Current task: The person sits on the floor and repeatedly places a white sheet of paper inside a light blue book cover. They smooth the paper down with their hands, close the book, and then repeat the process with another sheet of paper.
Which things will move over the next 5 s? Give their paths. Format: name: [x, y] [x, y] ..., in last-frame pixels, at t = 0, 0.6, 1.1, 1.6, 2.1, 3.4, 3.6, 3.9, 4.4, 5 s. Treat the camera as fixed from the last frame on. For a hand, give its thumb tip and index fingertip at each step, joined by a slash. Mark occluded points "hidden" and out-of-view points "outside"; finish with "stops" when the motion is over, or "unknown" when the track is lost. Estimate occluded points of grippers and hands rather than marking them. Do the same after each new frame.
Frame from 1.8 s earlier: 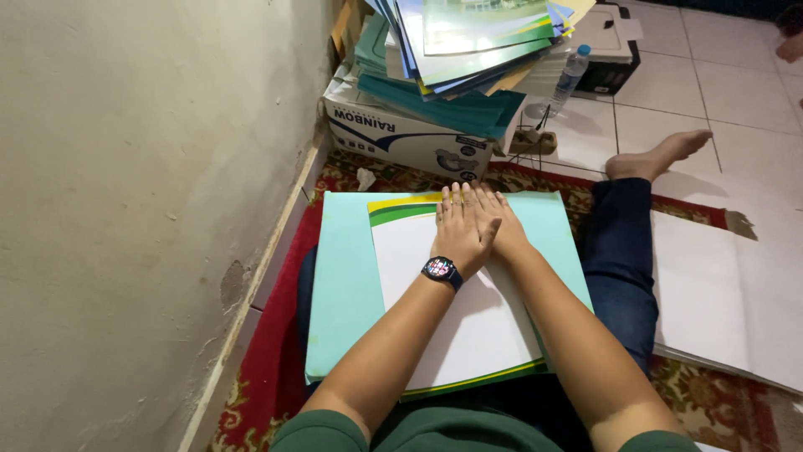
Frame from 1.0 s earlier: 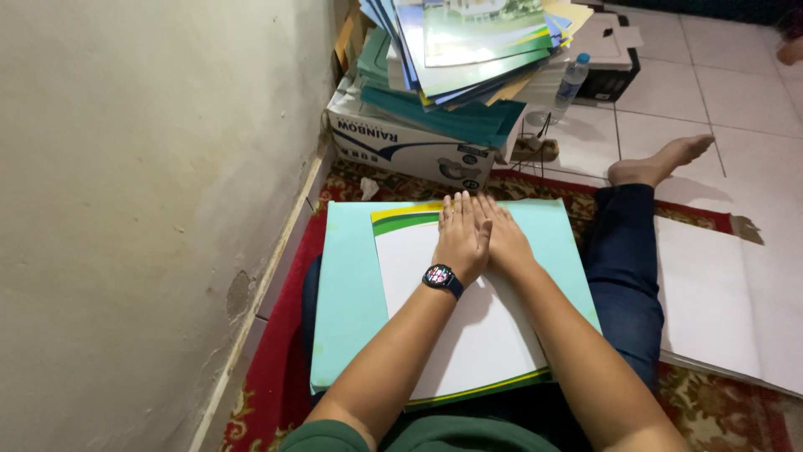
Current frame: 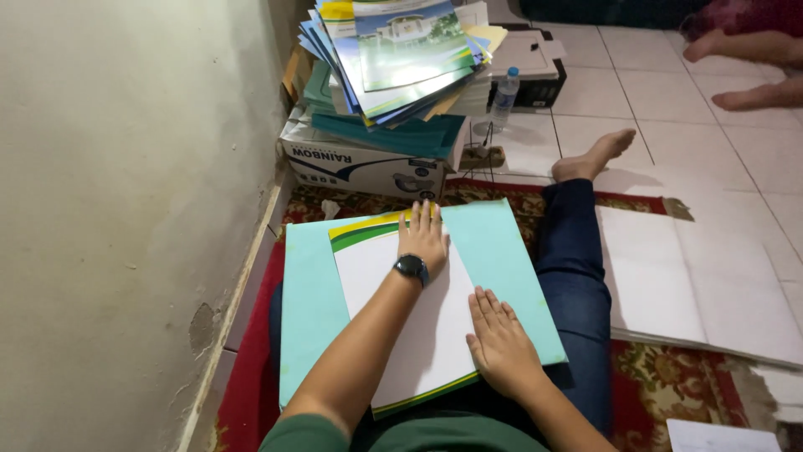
left hand: [446, 233]/[437, 205] [434, 247]/[430, 222] [434, 249]/[430, 222] [433, 248]/[428, 223] [433, 250]/[428, 223] [429, 248]/[425, 221] [429, 250]/[426, 222] [443, 250]/[428, 223] [448, 213]/[431, 190] [440, 262]/[434, 235]
right hand: [470, 336]/[471, 296] [445, 260]/[447, 231] [454, 276]/[453, 248] [435, 240]/[432, 212] [437, 247]/[432, 221] [431, 241]/[427, 215] [429, 236]/[426, 211] [452, 293]/[452, 260] [468, 325]/[466, 287] [458, 294]/[456, 263]

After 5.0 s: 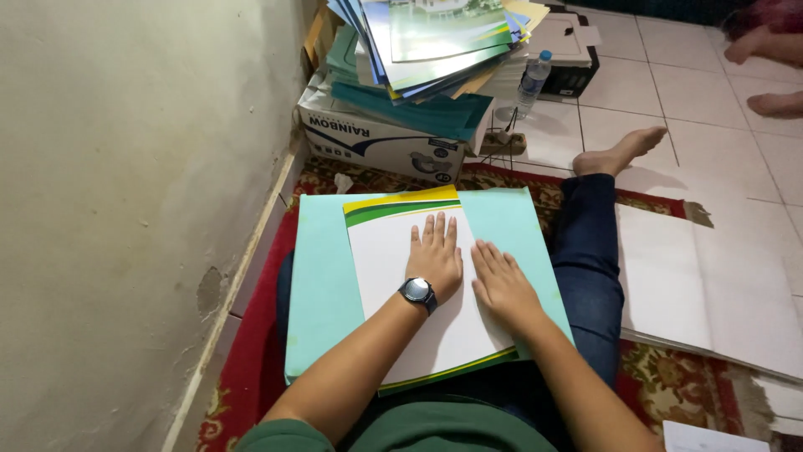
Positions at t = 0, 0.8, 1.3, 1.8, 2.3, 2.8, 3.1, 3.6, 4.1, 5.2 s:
white folder with green-yellow trim and building photo: [424, 286] [426, 284] [415, 288] [427, 285] [423, 285] [421, 290] [418, 289] [425, 288] [442, 254] [503, 255]
left hand: [458, 248]/[453, 220] [456, 248]/[451, 219] [475, 195]/[458, 171] [467, 235]/[459, 209] [462, 233]/[461, 205] [464, 204]/[454, 176] [462, 203]/[454, 177] [453, 197]/[453, 185] [463, 176]/[450, 128] [462, 280]/[449, 333]
right hand: [473, 282]/[472, 250] [471, 282]/[476, 249] [479, 317]/[484, 282] [467, 263]/[470, 232] [475, 296]/[480, 263] [476, 306]/[482, 272] [472, 299]/[480, 265] [501, 360]/[509, 330] [524, 304]/[518, 288] [533, 331]/[518, 364]

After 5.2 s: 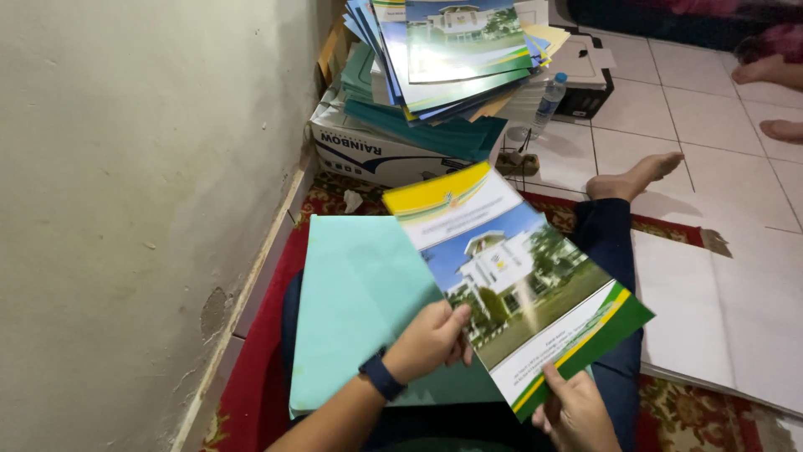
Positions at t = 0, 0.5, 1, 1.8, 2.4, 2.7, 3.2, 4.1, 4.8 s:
white folder with green-yellow trim and building photo: [517, 282] [524, 55] [462, 61] stops
white folder sheet with green-yellow trim: [721, 320] [721, 320] [721, 320] [721, 320] [721, 320] [713, 312] [728, 311] [659, 317] [599, 251]
left hand: [473, 307]/[459, 364] [455, 252]/[443, 261] [448, 243]/[443, 252] [578, 281]/[586, 276] [560, 279]/[549, 288] [562, 280]/[550, 289] [563, 282]/[551, 290] [563, 281]/[546, 292] [485, 232]/[505, 266]
right hand: [545, 361]/[528, 395] [513, 129]/[522, 134] [444, 133]/[450, 129] [612, 294]/[616, 272] [624, 362]/[630, 341] [626, 356]/[630, 345] [696, 334]/[696, 332] [618, 322]/[620, 322] [535, 376]/[526, 370]

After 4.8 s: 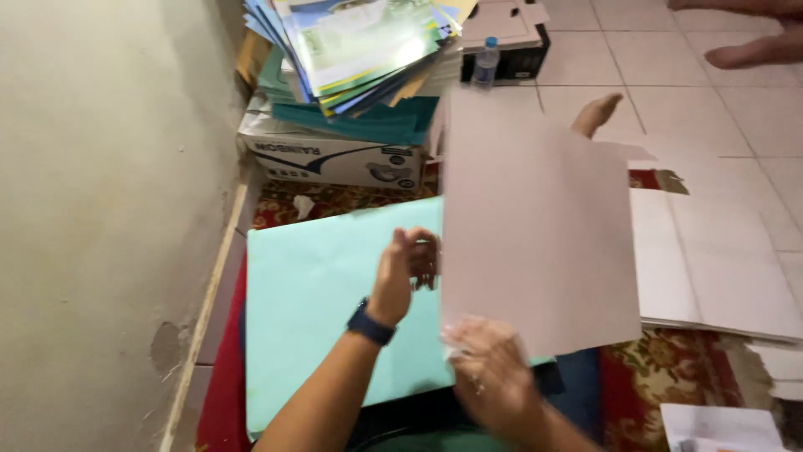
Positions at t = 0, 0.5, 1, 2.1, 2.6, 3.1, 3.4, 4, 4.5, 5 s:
white folder sheet with green-yellow trim: [533, 226] [471, 294] [479, 280] [399, 304] [404, 297] [412, 297] stops
left hand: [406, 229]/[434, 259] [330, 293]/[325, 317] [327, 290]/[318, 310] [444, 263]/[442, 234] [436, 258]/[423, 225] [425, 256]/[418, 225] [424, 255]/[412, 224] stops
right hand: [462, 369]/[456, 363] [613, 315]/[618, 309] [665, 281]/[599, 272] [444, 334]/[444, 289] [449, 324]/[454, 282] [442, 298]/[445, 263] [442, 288]/[439, 255] [453, 315]/[450, 278] [441, 295]/[441, 260] [433, 276]/[428, 244]

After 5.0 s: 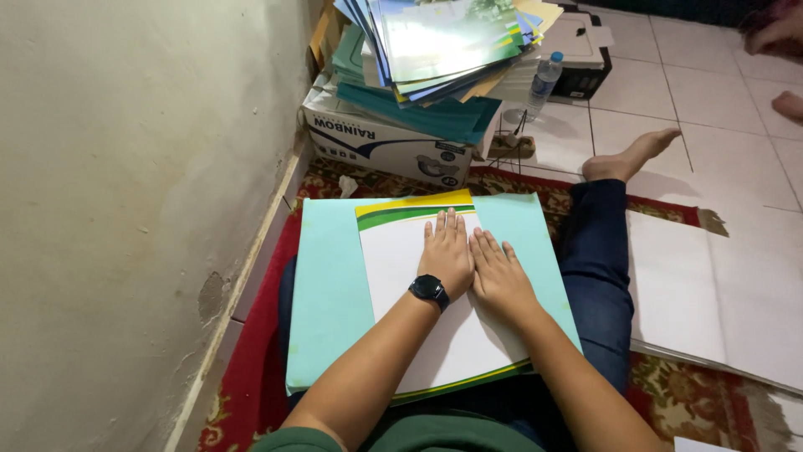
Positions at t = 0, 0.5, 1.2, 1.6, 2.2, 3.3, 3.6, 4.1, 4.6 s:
left hand: [468, 247]/[461, 218] [465, 249]/[460, 220] [467, 251]/[460, 222] [463, 250]/[460, 222] [461, 248]/[459, 220] [468, 253]/[462, 220] [479, 244]/[471, 212] [483, 237]/[464, 211] [492, 240]/[459, 214]
right hand: [473, 274]/[471, 242] [479, 299]/[479, 264] [480, 316]/[481, 279] [472, 267]/[469, 236] [464, 241]/[464, 214] [471, 261]/[470, 230] [496, 335]/[495, 296] [472, 258]/[471, 224] [471, 277]/[478, 247]

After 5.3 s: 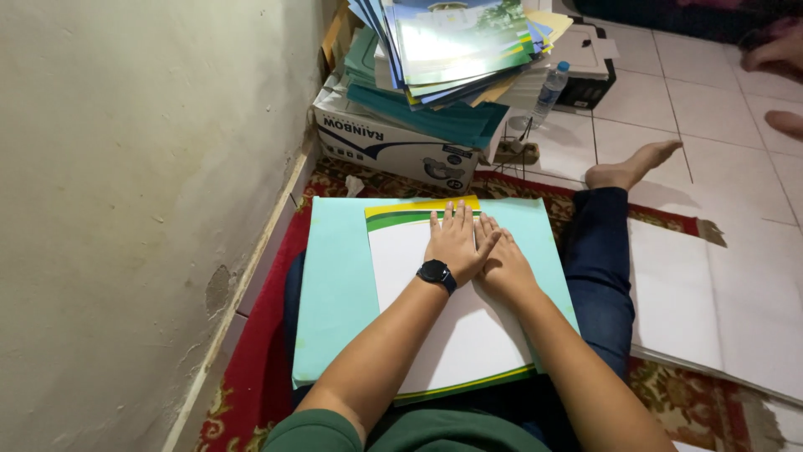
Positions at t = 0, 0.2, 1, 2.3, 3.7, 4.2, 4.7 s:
left hand: [499, 235]/[470, 209] [500, 236]/[471, 209] [489, 243]/[483, 212] [464, 250]/[456, 221] [506, 260]/[512, 231] [524, 261]/[509, 229] [524, 261]/[507, 227]
right hand: [472, 260]/[473, 222] [471, 265]/[471, 227] [492, 328]/[498, 292] [468, 242]/[476, 216] [572, 320]/[586, 300] [612, 312]/[617, 315] [617, 335]/[626, 326]

